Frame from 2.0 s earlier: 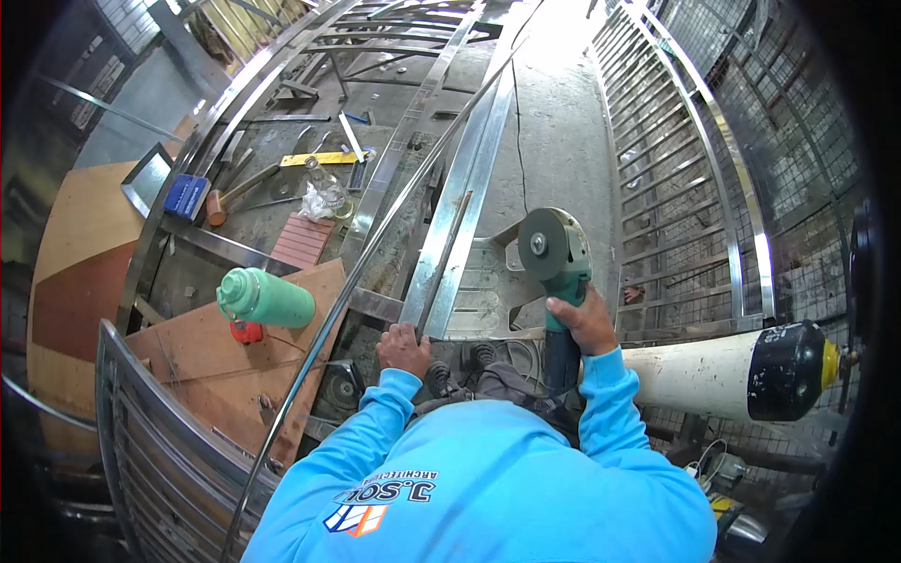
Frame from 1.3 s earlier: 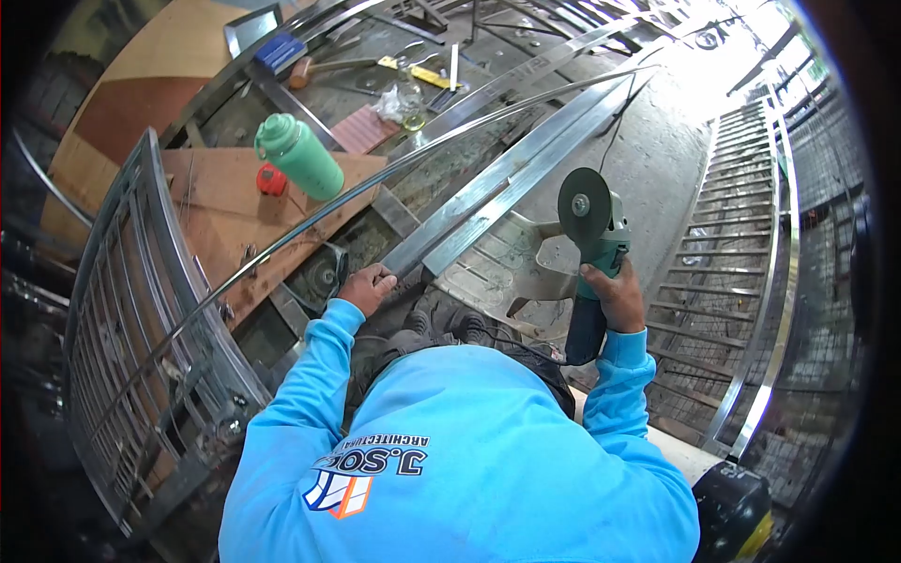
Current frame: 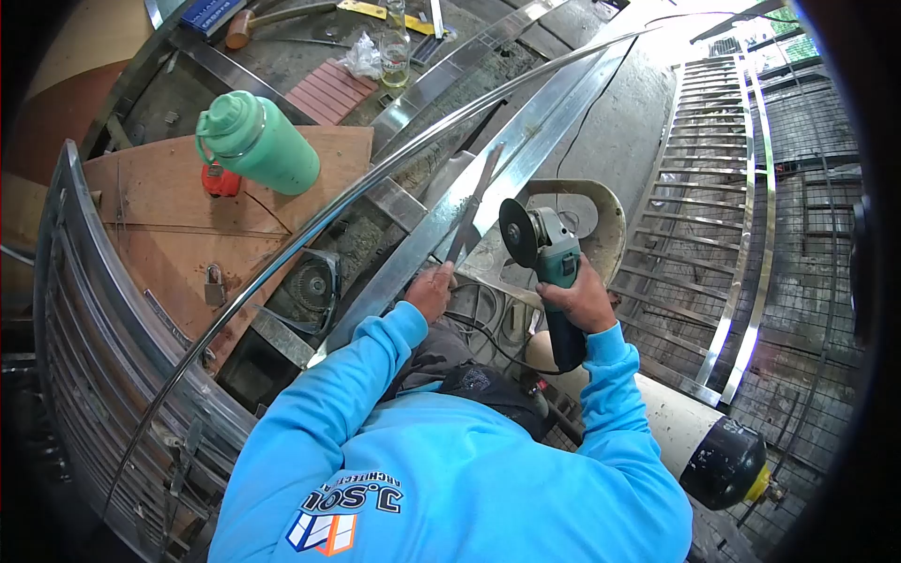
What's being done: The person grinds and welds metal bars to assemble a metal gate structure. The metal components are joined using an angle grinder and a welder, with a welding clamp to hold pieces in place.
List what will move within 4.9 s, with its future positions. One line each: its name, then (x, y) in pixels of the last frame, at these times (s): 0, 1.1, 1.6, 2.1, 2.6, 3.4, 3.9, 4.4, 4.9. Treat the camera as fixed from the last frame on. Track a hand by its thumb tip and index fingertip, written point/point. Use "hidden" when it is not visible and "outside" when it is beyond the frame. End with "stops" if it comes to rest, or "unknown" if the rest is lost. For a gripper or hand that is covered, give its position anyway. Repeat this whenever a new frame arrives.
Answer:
green angle grinder: (558, 270) (535, 257) (513, 248) (510, 243) (509, 233) stops
long steel rod: (469, 218) (443, 236) (443, 240) (443, 249) stops
left hand: (446, 265)/(451, 285) (422, 306)/(425, 311) (425, 302)/(429, 312) (430, 300)/(433, 310) stops
right hand: (541, 287)/(561, 259) (521, 278)/(540, 243) (501, 270)/(521, 237) (498, 268)/(516, 234) (496, 261)/(515, 231) (494, 258)/(509, 226) (494, 256)/(505, 219) (495, 257)/(502, 227) (497, 259)/(511, 227)

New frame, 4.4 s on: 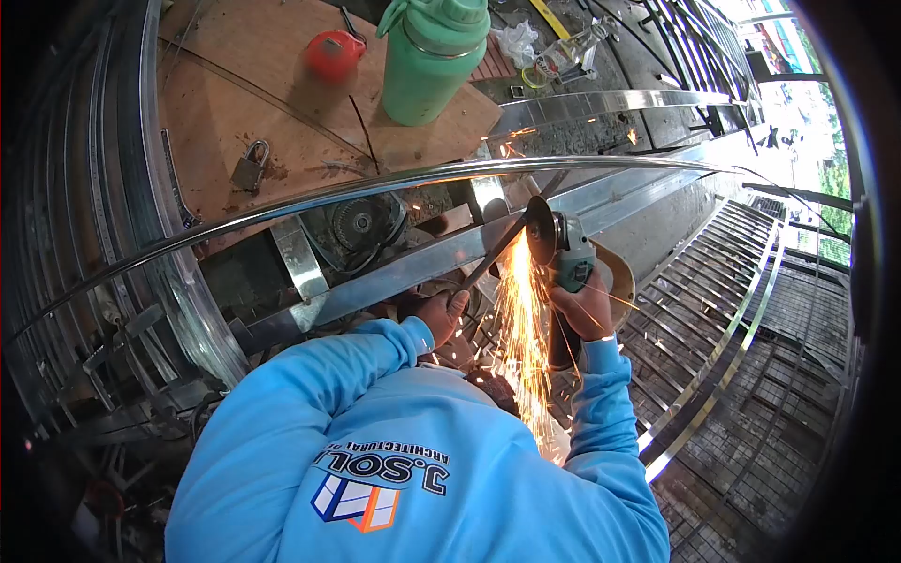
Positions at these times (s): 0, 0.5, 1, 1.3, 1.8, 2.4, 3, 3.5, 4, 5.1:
green angle grinder: (570, 270) (571, 272) (571, 270) (572, 269) (572, 271) (571, 273) (571, 273) (570, 274) (569, 275) (608, 350)
long steel rod: (494, 253) (496, 256) (495, 255) (494, 255) (496, 256) (494, 257) (495, 256) (492, 255) (492, 257) (489, 271)
left hand: (465, 295)/(456, 298) (465, 296)/(457, 300) (465, 294)/(457, 303) (466, 294)/(456, 301) (467, 295)/(455, 296) (464, 295)/(456, 299) (464, 295)/(456, 299) (464, 295)/(454, 300) (463, 295)/(453, 294) (480, 307)/(454, 304)
right hand: (552, 288)/(565, 265) (553, 291)/(573, 270) (554, 287)/(573, 260) (552, 287)/(571, 260) (553, 290)/(571, 264) (553, 293)/(570, 264) (552, 290)/(571, 266) (550, 293)/(574, 269) (548, 297)/(566, 268) (602, 356)/(602, 340)

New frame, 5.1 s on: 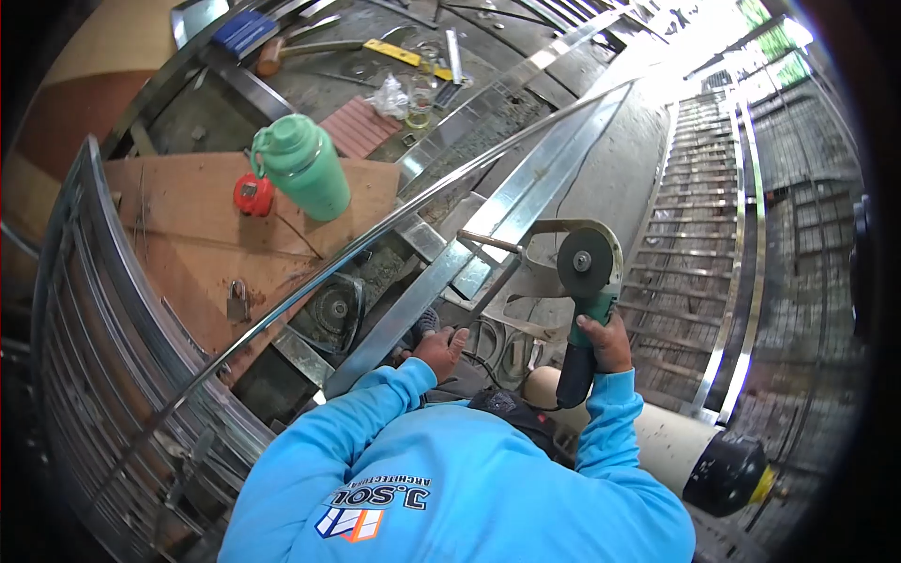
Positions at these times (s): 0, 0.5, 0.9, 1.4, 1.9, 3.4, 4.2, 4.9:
green angle grinder: (590, 310) (599, 318) (596, 306) (591, 286) (601, 272) (576, 274) (571, 270) (354, 433)
long steel rod: (486, 296) (484, 283) (472, 276) (455, 276) (441, 273) stops
left hand: (464, 331)/(448, 339) (481, 293)/(470, 331) (465, 307)/(450, 295) (442, 297)/(427, 280) (493, 239)/(484, 220) (498, 323)/(475, 308) (183, 448)/(165, 439) (184, 469)/(148, 456)
right hand: (582, 318)/(583, 303) (590, 324)/(592, 307) (587, 311)/(592, 296) (581, 290)/(584, 278) (598, 273)/(588, 258) (581, 271)/(562, 269) (571, 286)/(541, 273) (379, 465)/(345, 416)

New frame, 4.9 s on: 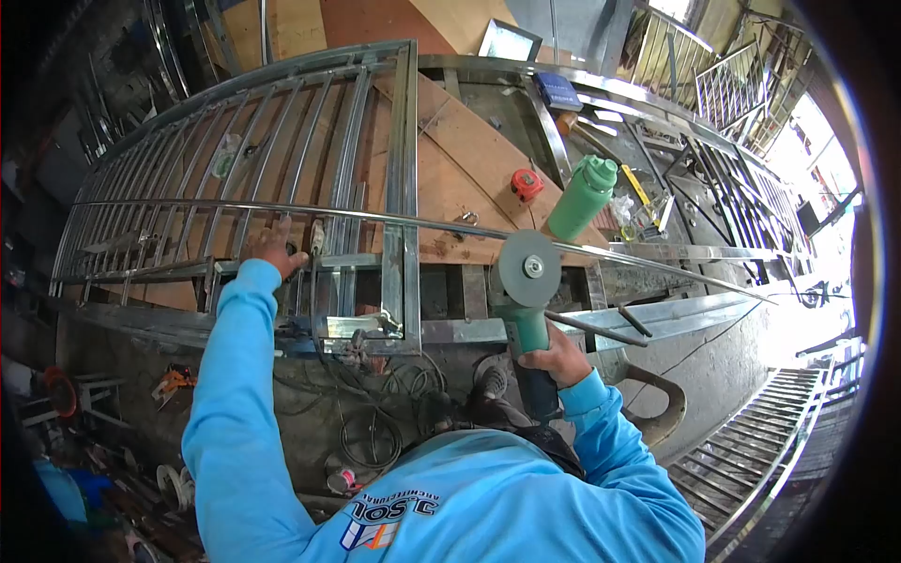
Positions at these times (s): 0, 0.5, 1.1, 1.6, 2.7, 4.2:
green angle grinder: (531, 327) (479, 144) (466, 178) stops
long steel rod: (584, 327) (584, 327) (584, 327) (584, 327) (524, 342) (183, 251)
short steel rod piece: (635, 322) (635, 322) (635, 322) (635, 322) hidden (170, 290)
left hand: (302, 256)/(285, 218) (259, 378)/(238, 362) (373, 368)/(348, 358) (592, 341)/(588, 328) (469, 411)/(467, 387) (159, 259)/(159, 251)
right hand: (524, 361)/(518, 323) (470, 145)/(473, 152) (460, 196)/(467, 192) (674, 293)/(671, 289) (718, 322)/(711, 271) (212, 321)/(223, 319)

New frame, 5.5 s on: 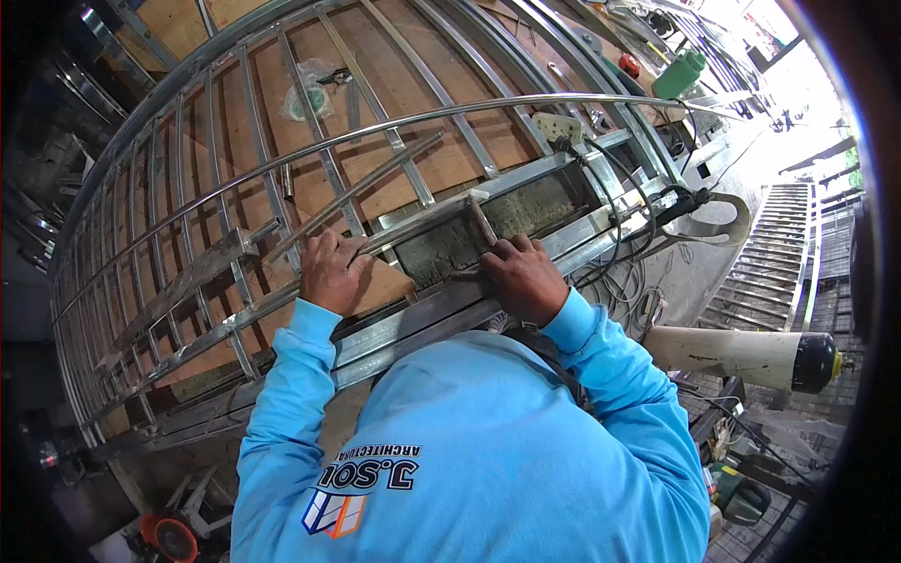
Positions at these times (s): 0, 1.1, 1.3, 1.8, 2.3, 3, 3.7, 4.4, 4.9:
long steel rod: (355, 191) (355, 191) (355, 191) (355, 191) (350, 196) (349, 174) (353, 166) stops
short steel rod piece: (481, 222) hidden hidden (423, 188) stops
long steel rod: (401, 229) (388, 236) (386, 237) (384, 236) (319, 247) (309, 220) stops
left hand: (367, 259)/(362, 239) (392, 247)/(388, 239) (384, 249)/(379, 232) (383, 246)/(380, 230) (355, 232)/(353, 220) (334, 210)/(336, 195) (341, 212)/(336, 195) (384, 250)/(379, 230) (401, 236)/(392, 222)
right hand: (497, 282)/(489, 268) (508, 286)/(501, 262) (504, 288)/(500, 263) (505, 288)/(502, 262) (505, 288)/(499, 259) (503, 286)/(500, 260) (470, 276)/(465, 264) (535, 198)/(539, 179) (536, 228)/(549, 211)

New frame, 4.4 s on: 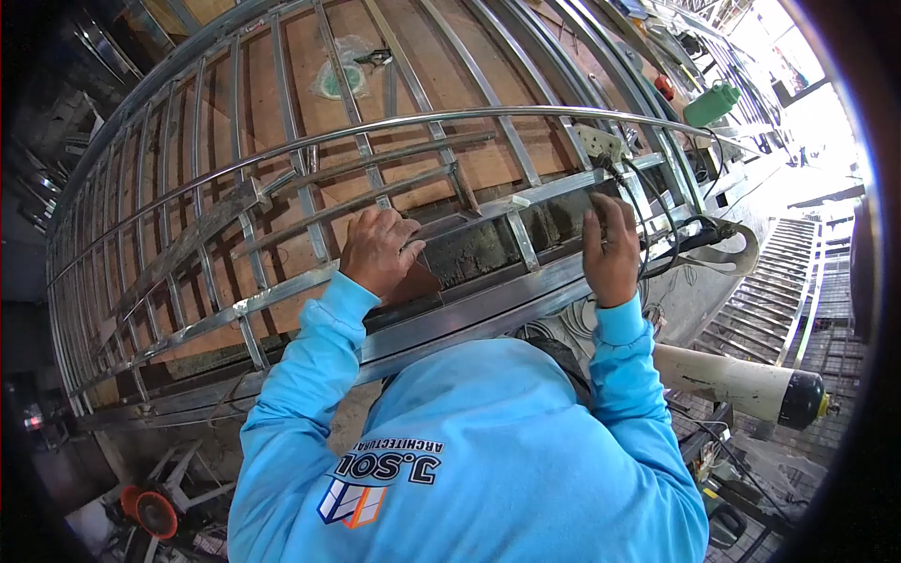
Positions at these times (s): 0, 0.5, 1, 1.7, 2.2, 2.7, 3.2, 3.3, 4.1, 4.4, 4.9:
left hand: (419, 247)/(415, 226) (438, 235)/(430, 219) (435, 239)/(427, 214) (395, 259)/(381, 241) (396, 254)/(384, 243) (397, 254)/(383, 246) (402, 251)/(389, 231) (407, 250)/(394, 227) (412, 245)/(398, 231) (416, 248)/(399, 226) (446, 246)/(434, 222)
right hand: (583, 217)/(589, 198) (574, 244)/(588, 229) stops

